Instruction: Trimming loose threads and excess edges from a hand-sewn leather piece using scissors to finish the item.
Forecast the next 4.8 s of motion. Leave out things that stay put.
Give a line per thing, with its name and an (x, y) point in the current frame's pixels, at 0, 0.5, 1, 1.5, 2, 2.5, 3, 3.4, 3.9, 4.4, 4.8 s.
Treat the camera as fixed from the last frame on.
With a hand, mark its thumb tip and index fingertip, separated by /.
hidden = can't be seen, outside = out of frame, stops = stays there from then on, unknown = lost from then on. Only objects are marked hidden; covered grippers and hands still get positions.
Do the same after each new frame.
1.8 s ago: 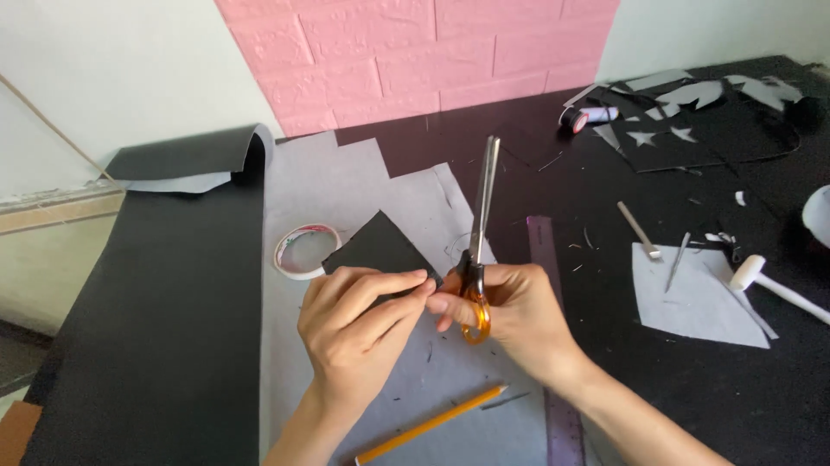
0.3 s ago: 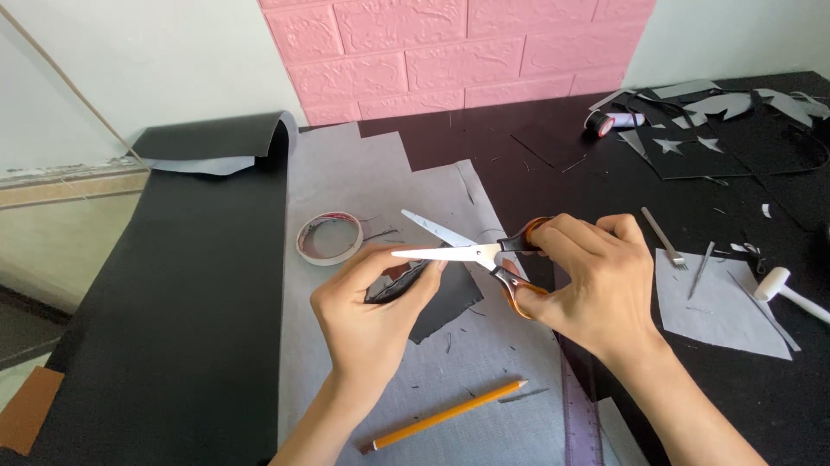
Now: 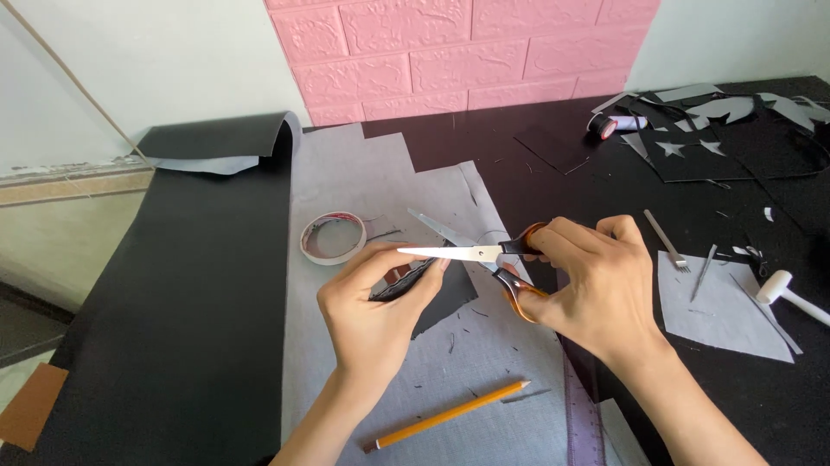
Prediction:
orange-handled scissors: (486, 255) (500, 246) (535, 241) (504, 248) (506, 240) (524, 229) (501, 253) (502, 245) (514, 235) (509, 240) (511, 250)
stitched black leather piece: (438, 293) (443, 293) (460, 310) (468, 330) (465, 339) (477, 323) (480, 337) (477, 342) (479, 336) (473, 333) (463, 309)
left hand: (445, 260)/(432, 254) (449, 261)/(443, 252) (461, 262)/(448, 248) (460, 266)/(461, 257) (451, 257)/(457, 255) (459, 266)/(459, 250) (444, 271)/(454, 278) (448, 270)/(445, 268) (413, 247)/(413, 250) (455, 273)/(455, 265) (441, 264)/(440, 256)
right hand: (526, 264)/(534, 254) (536, 265)/(545, 271) (477, 280)/(486, 276) (472, 295)/(475, 289) (476, 294)/(479, 293) (487, 282)/(491, 282) (475, 303)/(476, 295) (475, 293)/(475, 292) (485, 286)/(483, 283) (490, 281)/(499, 288) (549, 256)/(551, 248)

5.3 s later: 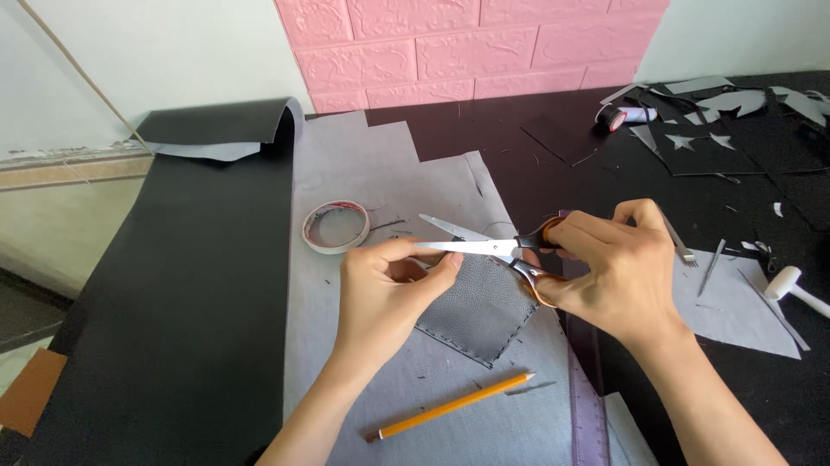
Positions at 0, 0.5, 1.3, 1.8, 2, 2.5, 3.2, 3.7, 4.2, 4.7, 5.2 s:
orange-handled scissors: (506, 249) (506, 250) (514, 246) (531, 220) (546, 211) (565, 202) (533, 217) (553, 203) (576, 180) (601, 215) (601, 226)
stitched black leather piece: (472, 300) (472, 302) (466, 312) (477, 304) (485, 291) (482, 249) (476, 279) (477, 270) (461, 240) (416, 222) (389, 168)
left hand: (458, 261)/(461, 254) (457, 260)/(453, 250) (456, 253)/(454, 246) (452, 237)/(460, 229) (452, 244)/(457, 229) (451, 257)/(419, 208) (465, 262)/(450, 207) (443, 248)/(449, 197) (462, 260)/(431, 210) (426, 236)/(405, 218) (389, 175)/(382, 175)
right hand: (538, 241)/(553, 248) (544, 255)/(555, 259) (482, 296)/(484, 288) (498, 268)/(498, 269) (507, 256)/(508, 257) (518, 236)/(524, 254) (496, 265)/(498, 272) (505, 247)/(509, 254) (519, 230)/(532, 228) (619, 244)/(623, 228) outside

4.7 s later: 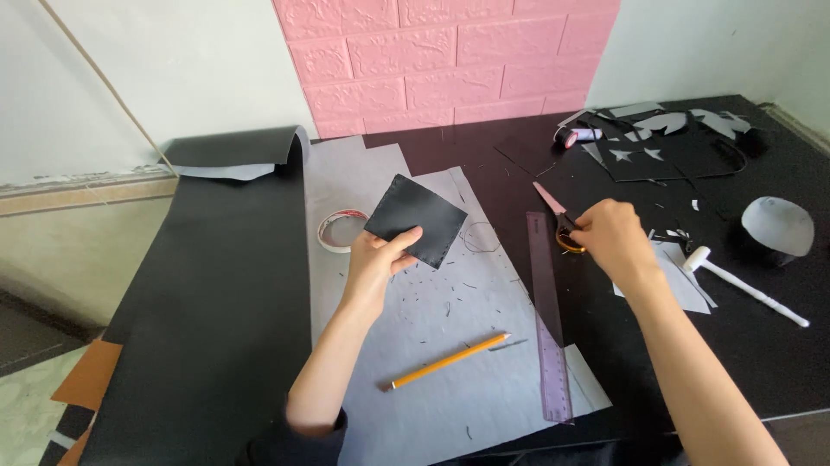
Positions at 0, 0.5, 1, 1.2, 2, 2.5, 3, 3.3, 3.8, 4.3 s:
stitched black leather piece: (416, 220) (394, 180) (347, 118) (355, 136) (433, 160) (501, 146) (450, 155) (421, 148) (428, 180) (375, 178)
left hand: (425, 229)/(407, 218) (395, 185)/(388, 186) (346, 126)/(342, 124) (362, 134)/(345, 147) (444, 174)/(412, 165) (476, 195)/(406, 153) (417, 156)/(378, 137) (414, 135)/(375, 123) (406, 186)/(390, 127) (355, 171)/(361, 155)
right hand: (575, 236)/(578, 224) (362, 451)/(365, 412) outside outside (547, 190)/(530, 174) (552, 122)/(548, 135) (469, 157)/(494, 141) (446, 180)/(468, 163) (449, 190)/(469, 196) (427, 168)/(424, 150)

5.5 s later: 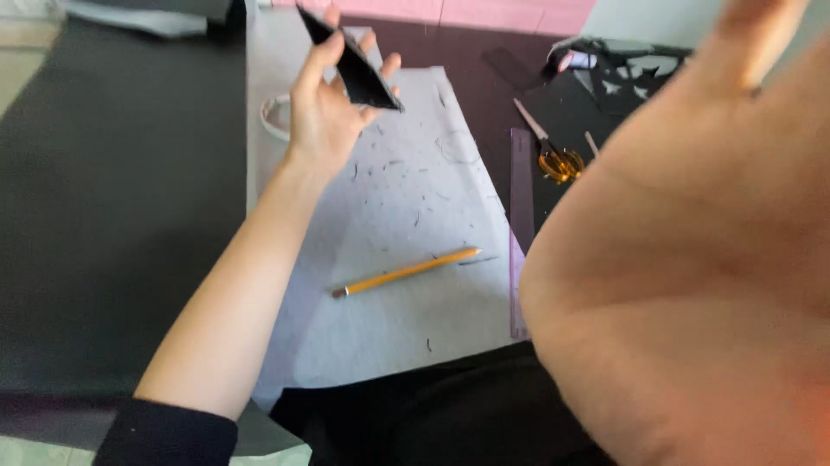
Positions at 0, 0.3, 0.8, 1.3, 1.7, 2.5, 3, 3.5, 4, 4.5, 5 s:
stitched black leather piece: (355, 67) (346, 61) (360, 74) (410, 103) (422, 113) (450, 123) (455, 121) (461, 123) (473, 116) stops
left hand: (337, 44)/(333, 8) (331, 41)/(326, 10) (343, 48)/(336, 14) (414, 79)/(386, 40) (442, 102)/(390, 55) (431, 103)/(428, 110) (432, 102)/(427, 107) (395, 103)/(427, 118) (409, 109)/(444, 125) (423, 129)/(438, 135) (451, 143)/(451, 128)
right hand: (408, 42)/outside (454, 97)/(548, 72) outside/(697, 5) (495, 76)/outside (461, 146)/(455, 141) (484, 132)/(477, 144) (487, 132)/(482, 126) (491, 139)/(484, 139) (498, 143)/(489, 148) (506, 136)/(499, 141) (504, 135)/(499, 139)

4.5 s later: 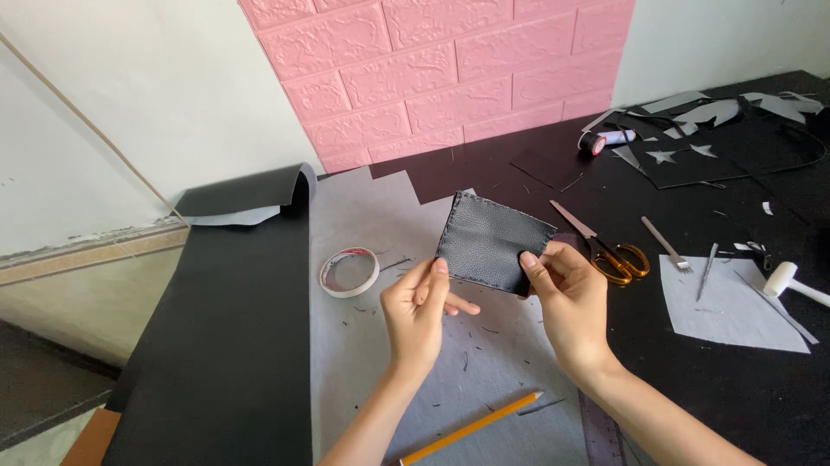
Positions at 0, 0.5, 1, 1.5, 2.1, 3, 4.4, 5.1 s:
stitched black leather piece: (493, 245) (491, 245) (477, 254) (459, 250) (455, 307) (469, 312) (482, 330) (481, 331)
left hand: (440, 271)/(457, 271) (467, 280)/(466, 264) (426, 251)/(475, 253) (444, 259)/(447, 262) (472, 267)/(461, 251) (483, 275)/(479, 262) (489, 279)/(483, 267) (492, 281)/(486, 268)
right hand: (525, 255)/(521, 259) (522, 256)/(520, 258) (523, 265)/(523, 268) (518, 273)/(490, 265) (482, 285)/(482, 267) (518, 266)/(512, 269) (518, 275)/(523, 275) (512, 274)/(497, 279)

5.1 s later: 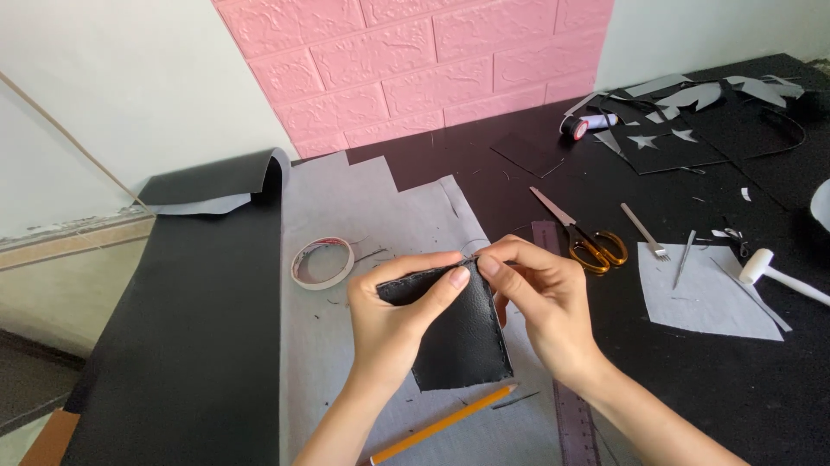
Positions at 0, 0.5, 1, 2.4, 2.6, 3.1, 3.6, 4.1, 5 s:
orange-handled scissors: (575, 229) (575, 229) (569, 225) (532, 190) (498, 222) (462, 254) stops
stitched black leather piece: (454, 325) (454, 324) (433, 308) (416, 287) stops
left hand: (466, 272)/(460, 259) (460, 266)/(454, 253) (442, 249)/(428, 237) (422, 239)/(406, 224) (418, 238)/(402, 223) (409, 233)/(394, 223) (406, 233)/(400, 223) stops
right hand: (487, 264)/(472, 270) (485, 271)/(468, 264) (573, 253)/(582, 244) (516, 239)/(535, 242) (504, 263)/(524, 268) (486, 293)/(513, 279) (486, 288)/(509, 276) (486, 279)/(517, 287) (486, 287)/(509, 274)

